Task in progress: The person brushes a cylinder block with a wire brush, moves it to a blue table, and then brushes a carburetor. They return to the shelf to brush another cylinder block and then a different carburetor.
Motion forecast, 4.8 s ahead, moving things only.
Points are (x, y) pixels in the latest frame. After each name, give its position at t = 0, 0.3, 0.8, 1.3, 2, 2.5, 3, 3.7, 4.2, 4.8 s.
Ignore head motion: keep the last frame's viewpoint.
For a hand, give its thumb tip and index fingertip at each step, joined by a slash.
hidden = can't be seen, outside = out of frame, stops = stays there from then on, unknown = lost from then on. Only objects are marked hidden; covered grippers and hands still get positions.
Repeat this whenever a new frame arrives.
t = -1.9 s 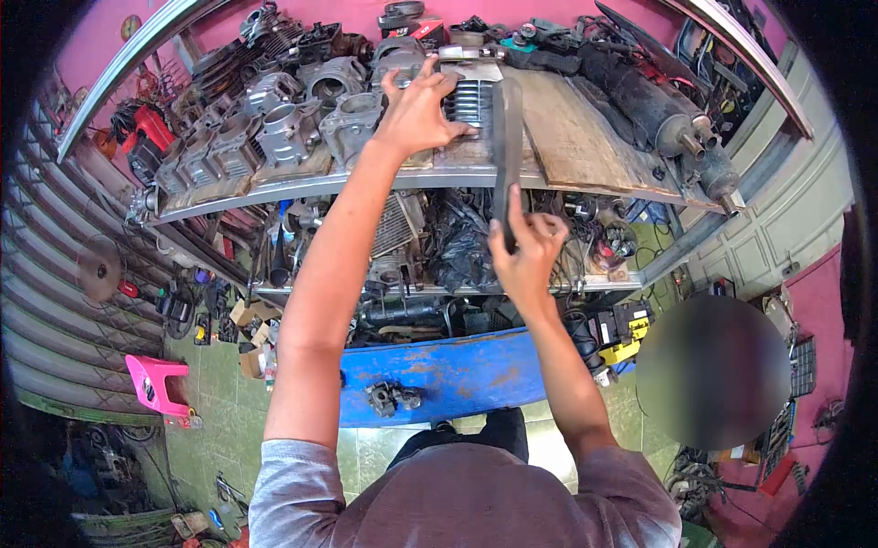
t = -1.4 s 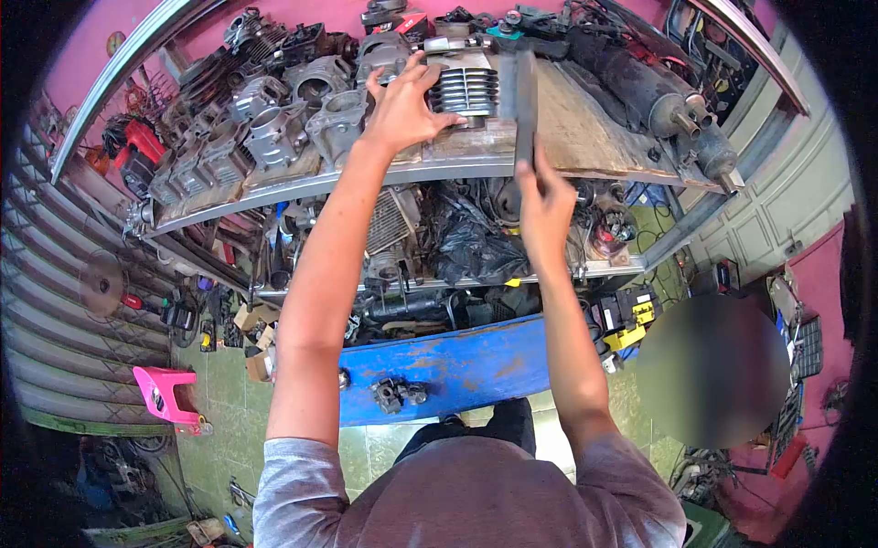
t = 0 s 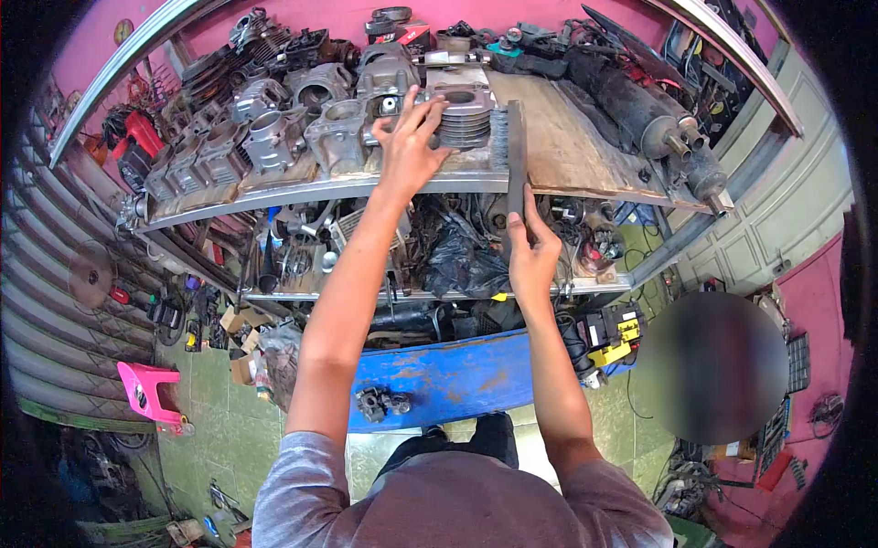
wire brush: (516, 164) (523, 133) (468, 110) (435, 81) (452, 79) (450, 109) (459, 96) (480, 100) (497, 95) (474, 104)
left hand: (453, 153)/(450, 106) (459, 137)/(431, 99) (472, 153)/(426, 108) (473, 152)/(428, 107) (473, 152)/(427, 109) (468, 151)/(427, 109) (470, 150)/(426, 107) (470, 151)/(426, 112) (472, 151)/(428, 111) (462, 151)/(428, 111)
right hand: (509, 217)/(527, 189) (516, 192)/(533, 157) (465, 125)/(480, 108) (433, 108)/(454, 96) (447, 112)/(471, 99) (450, 139)/(474, 122) (455, 117)/(476, 103) (474, 124)/(482, 95) (488, 102)/(504, 84) (470, 147)/(483, 117)

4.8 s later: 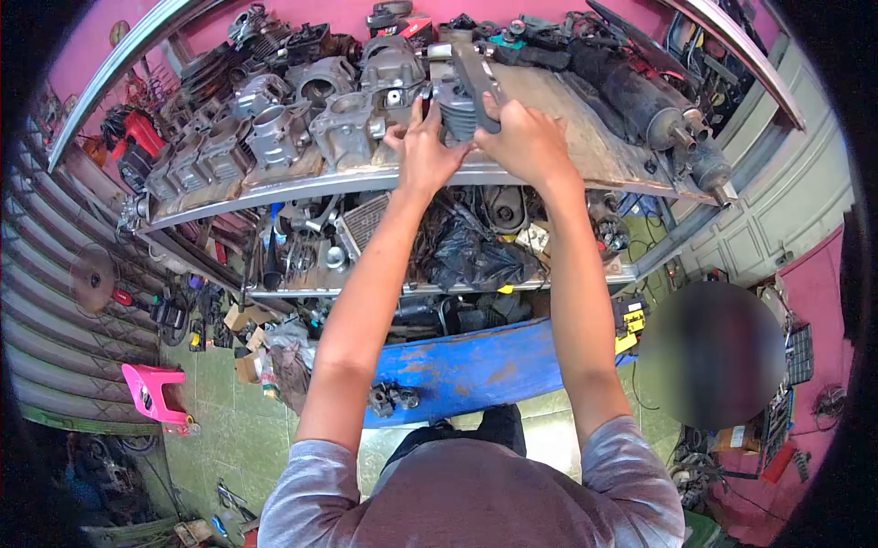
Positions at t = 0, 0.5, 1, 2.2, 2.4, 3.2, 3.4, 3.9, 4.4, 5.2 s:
wire brush: (483, 96) (492, 88) (491, 89) (474, 85) (475, 75) (496, 106) (509, 124) (492, 138) (512, 147) (561, 118)
finned metal cylinder block: (460, 111) (467, 112) (466, 112) (453, 107) (446, 104) (462, 112) (467, 114) (461, 113) (467, 122) (487, 131)
left hand: (470, 143)/(435, 103) (473, 122)/(441, 69) (470, 130)/(447, 94) (463, 101)/(425, 61) (455, 110)/(420, 71) (467, 129)/(433, 71) (475, 145)/(448, 80) (462, 151)/(438, 86) (466, 162)/(449, 94) (469, 174)/(457, 98)
right hand: (480, 139)/(492, 109) (496, 121)/(514, 103) (492, 119)/(518, 118) (486, 124)/(489, 90) (484, 120)/(487, 83) (506, 164)/(512, 124) (515, 182)/(523, 140) (494, 208)/(510, 162) (503, 211)/(522, 168) (560, 133)/(577, 128)

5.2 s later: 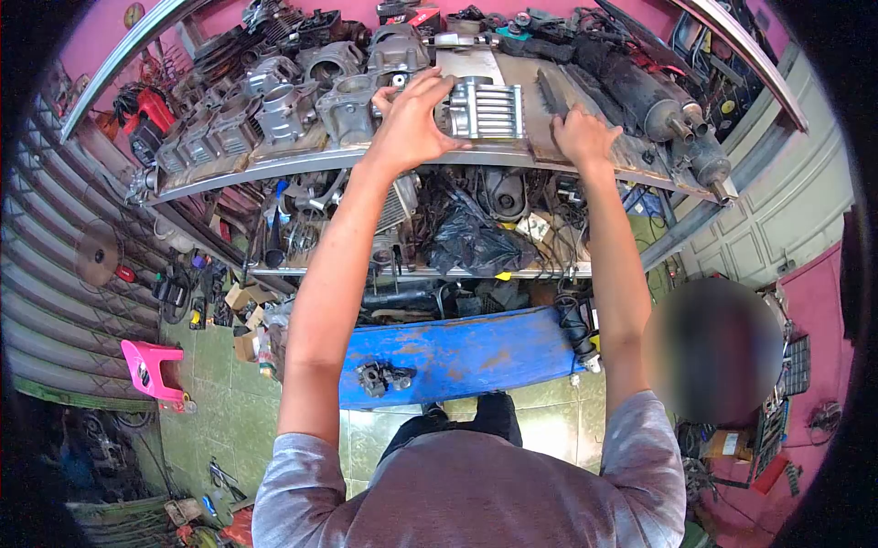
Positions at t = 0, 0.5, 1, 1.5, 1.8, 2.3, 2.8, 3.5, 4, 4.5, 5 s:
finned metal cylinder block: (483, 111) (487, 112) (477, 119) (466, 117) (466, 113) (430, 98) (424, 94) stops
left hand: (464, 151)/(454, 79) (466, 149)/(456, 82) (439, 140)/(461, 94) (454, 147)/(452, 107) (456, 142)/(444, 106) (415, 122)/(406, 88) (407, 117)/(400, 83) (407, 120)/(406, 84) (395, 117)/(401, 84) (405, 117)/(409, 84) (400, 120)/(400, 85)
right hand: (557, 119)/(575, 115) (514, 145)/(517, 78) (503, 151)/(505, 99) (495, 140)/(492, 102) (488, 128)/(493, 103) (441, 111)/(451, 90) (437, 107)/(445, 86) (438, 110)/(437, 84) stops

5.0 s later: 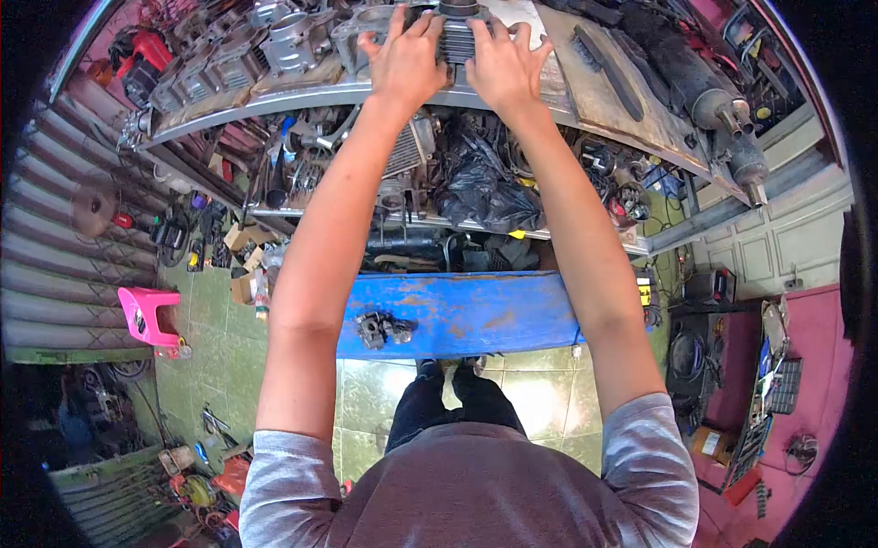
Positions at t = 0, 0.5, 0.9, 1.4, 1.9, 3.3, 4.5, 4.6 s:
grey metal carburetor: (380, 329) (380, 329) (374, 322) (370, 323) (363, 304) (422, 300) (548, 93) (556, 71)
left hand: (430, 55)/(433, 17) (399, 212)/(400, 193) (375, 334)/(368, 310) (375, 341)/(364, 320) (364, 325)/(348, 309) (408, 315)/(409, 291) (507, 122)/(513, 68) (516, 97)/(522, 46)
right hand: (478, 56)/(473, 21) (405, 203)/(405, 186) (383, 332)/(381, 311) (379, 330)/(372, 318) (368, 312)/(365, 289) (435, 318)/(435, 287) (567, 134)/(586, 78) (576, 112)/(592, 57)

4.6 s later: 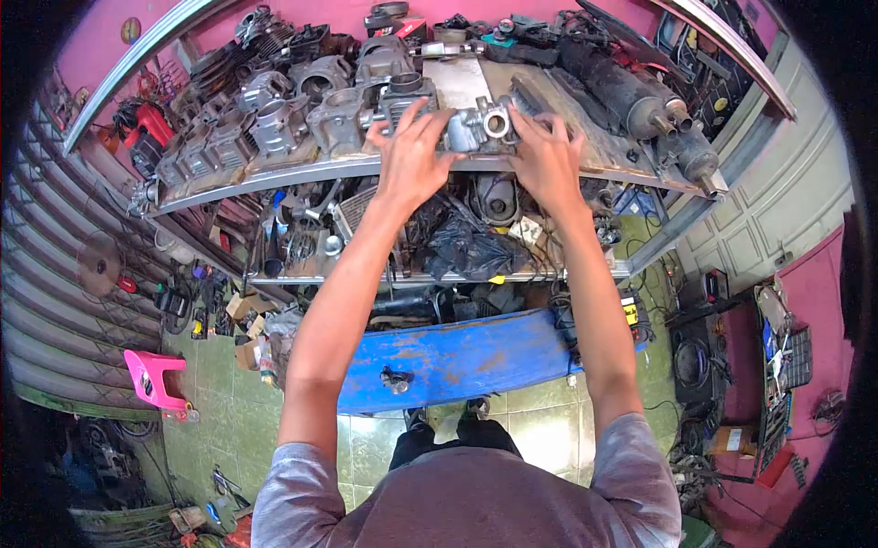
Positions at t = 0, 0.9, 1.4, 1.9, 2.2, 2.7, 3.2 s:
wire brush: (540, 105) (547, 112) (551, 95) (517, 95) (512, 123) (470, 118) (487, 106)
grey metal carburetor: (483, 127) (498, 118) (498, 120) (485, 119) (480, 122) (495, 120) (485, 119)
left hand: (455, 157)/(452, 113) (481, 130)/(475, 92) (480, 130)/(466, 105) (473, 138)/(464, 96) (473, 139)/(463, 102) (462, 137)/(462, 104) (464, 140)/(462, 109)
right hand: (509, 158)/(511, 108) (551, 133)/(569, 119) (550, 122)/(572, 128) (524, 135)/(533, 104) (513, 170)/(524, 135) (475, 170)/(484, 134) (480, 149)/(502, 121)

